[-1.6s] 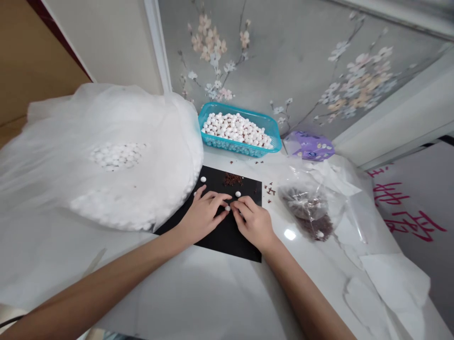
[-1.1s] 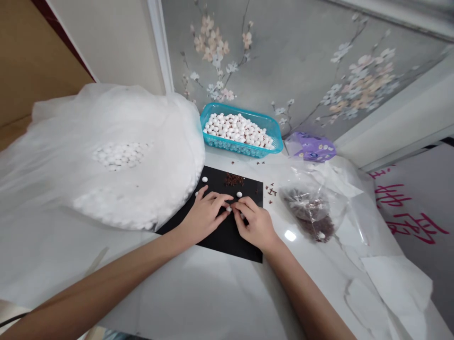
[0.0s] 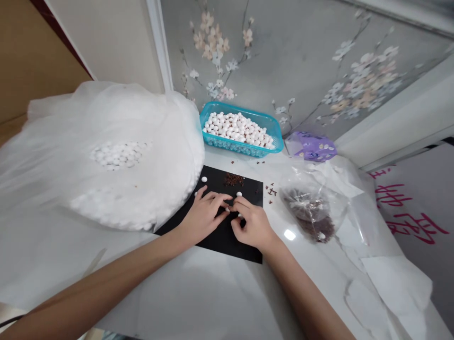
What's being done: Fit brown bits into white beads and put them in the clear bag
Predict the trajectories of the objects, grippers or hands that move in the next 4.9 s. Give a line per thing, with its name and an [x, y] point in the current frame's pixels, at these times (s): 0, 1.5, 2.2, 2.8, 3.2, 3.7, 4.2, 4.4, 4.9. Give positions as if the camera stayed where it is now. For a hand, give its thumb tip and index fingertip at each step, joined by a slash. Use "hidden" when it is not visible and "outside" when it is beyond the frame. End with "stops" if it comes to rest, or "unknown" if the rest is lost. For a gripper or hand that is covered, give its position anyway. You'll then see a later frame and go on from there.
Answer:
left hand: [228, 212]/[232, 201] [229, 211]/[231, 204] [210, 191]/[214, 186] [231, 219]/[235, 216] [231, 219]/[233, 221] [230, 218]/[233, 213] stops
right hand: [240, 220]/[230, 216] [250, 189]/[247, 190] [251, 190]/[248, 191] [253, 197]/[253, 201] [239, 215]/[238, 220] [237, 214]/[236, 218] [236, 213]/[236, 217] [235, 212]/[236, 216] [232, 212]/[236, 214]

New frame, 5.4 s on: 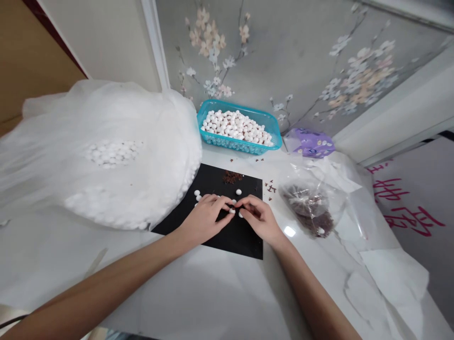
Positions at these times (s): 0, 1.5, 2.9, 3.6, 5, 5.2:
white bead: hidden [206, 194] [229, 221] [230, 218] stops
left hand: [231, 214]/[232, 208] [207, 195]/[214, 191] [231, 225]/[234, 222] [230, 219]/[230, 219] stops
right hand: [241, 209]/[237, 208] [236, 182]/[233, 182] [240, 183]/[236, 182] [240, 210]/[240, 206] [237, 217]/[231, 216] [238, 220]/[231, 219]

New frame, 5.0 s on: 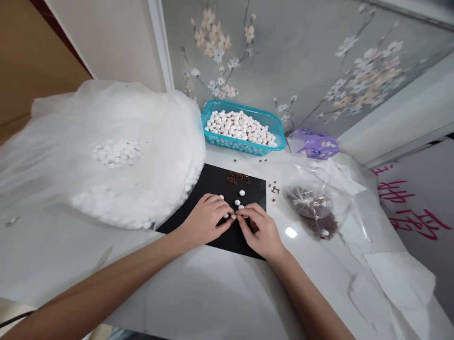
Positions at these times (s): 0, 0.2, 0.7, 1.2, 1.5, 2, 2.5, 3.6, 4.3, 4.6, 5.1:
white bead: hidden hidden hidden hidden hidden hidden [212, 223] [228, 210] stops
left hand: [233, 218]/[233, 217] [233, 217]/[233, 216] [234, 218]/[231, 216] [234, 218]/[230, 219] [234, 219]/[231, 219] [232, 216]/[233, 215] [204, 208]/[208, 204] [228, 213]/[229, 211] [226, 210]/[230, 208] [224, 211]/[229, 200] [223, 211]/[229, 200]
right hand: [241, 218]/[235, 216] [242, 220]/[235, 219] [243, 222]/[236, 219] [243, 224]/[235, 222] [243, 224]/[235, 223] [253, 186]/[245, 179] [253, 185]/[250, 184] [256, 182]/[254, 186] [256, 185]/[253, 186] [242, 205]/[237, 205] [234, 208]/[229, 209]

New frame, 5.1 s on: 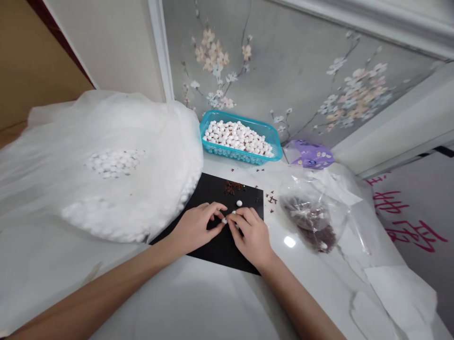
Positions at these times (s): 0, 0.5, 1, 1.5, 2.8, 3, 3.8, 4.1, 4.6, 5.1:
white bead: [224, 220] [224, 220] [225, 220] [224, 221] [226, 220] [224, 218] [225, 209] stops
left hand: [221, 223]/[227, 211] [223, 223]/[226, 213] [223, 224]/[226, 215] [223, 223]/[225, 215] [225, 222]/[225, 221] [222, 220]/[223, 216] [213, 223]/[218, 216] [214, 223]/[219, 210] stops
right hand: [232, 220]/[227, 221] [232, 223]/[223, 221] [234, 230]/[225, 226] [235, 230]/[227, 231] [252, 192]/[249, 194] [254, 192]/[251, 195] [230, 218]/[225, 217] [224, 220]/[221, 219] [221, 220]/[218, 220] [221, 221]/[217, 221]

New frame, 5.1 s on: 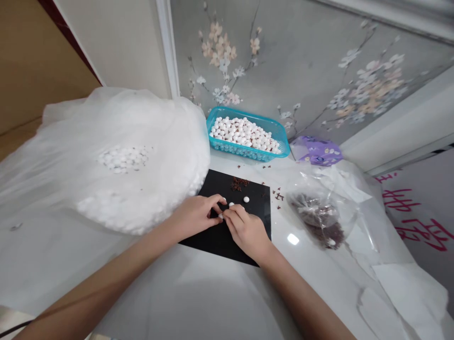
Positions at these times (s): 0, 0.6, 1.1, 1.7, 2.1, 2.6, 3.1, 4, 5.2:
handful of white beads: hidden hidden hidden [243, 211] [243, 211] [246, 213] [246, 209] hidden [232, 205]
left hand: [221, 219]/[226, 206] [222, 218]/[226, 206] [221, 218]/[226, 206] [223, 218]/[226, 204] [226, 216]/[229, 200] [252, 233]/[253, 200] [255, 212]/[248, 209] [236, 193]/[227, 198] [238, 204]/[232, 205]
right hand: [229, 216]/[224, 215] [227, 222]/[222, 219] [233, 225]/[225, 223] [259, 217]/[248, 210] [268, 211]/[263, 205] [269, 212]/[263, 206] [269, 211]/[263, 206] [252, 215]/[247, 205] [258, 213]/[255, 210]

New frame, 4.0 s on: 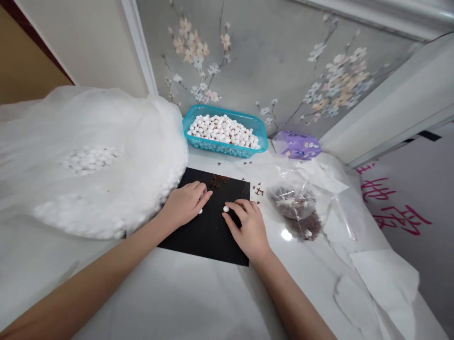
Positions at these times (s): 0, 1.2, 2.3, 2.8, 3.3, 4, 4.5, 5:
handful of white beads: hidden [209, 205] [204, 193] [195, 194] [194, 196] [194, 196] [201, 115] hidden
left hand: [211, 193]/[204, 198] [214, 204]/[209, 205] [203, 184]/[207, 184] [197, 185]/[200, 186] [197, 186]/[199, 187] [201, 185]/[201, 186] [206, 90]/[209, 96] [212, 71]/[212, 86]
right hand: [228, 214]/[224, 204] [234, 212]/[231, 208] [231, 210]/[230, 202] [200, 203]/[201, 186] [196, 217]/[195, 213] [224, 203]/[217, 206] unknown

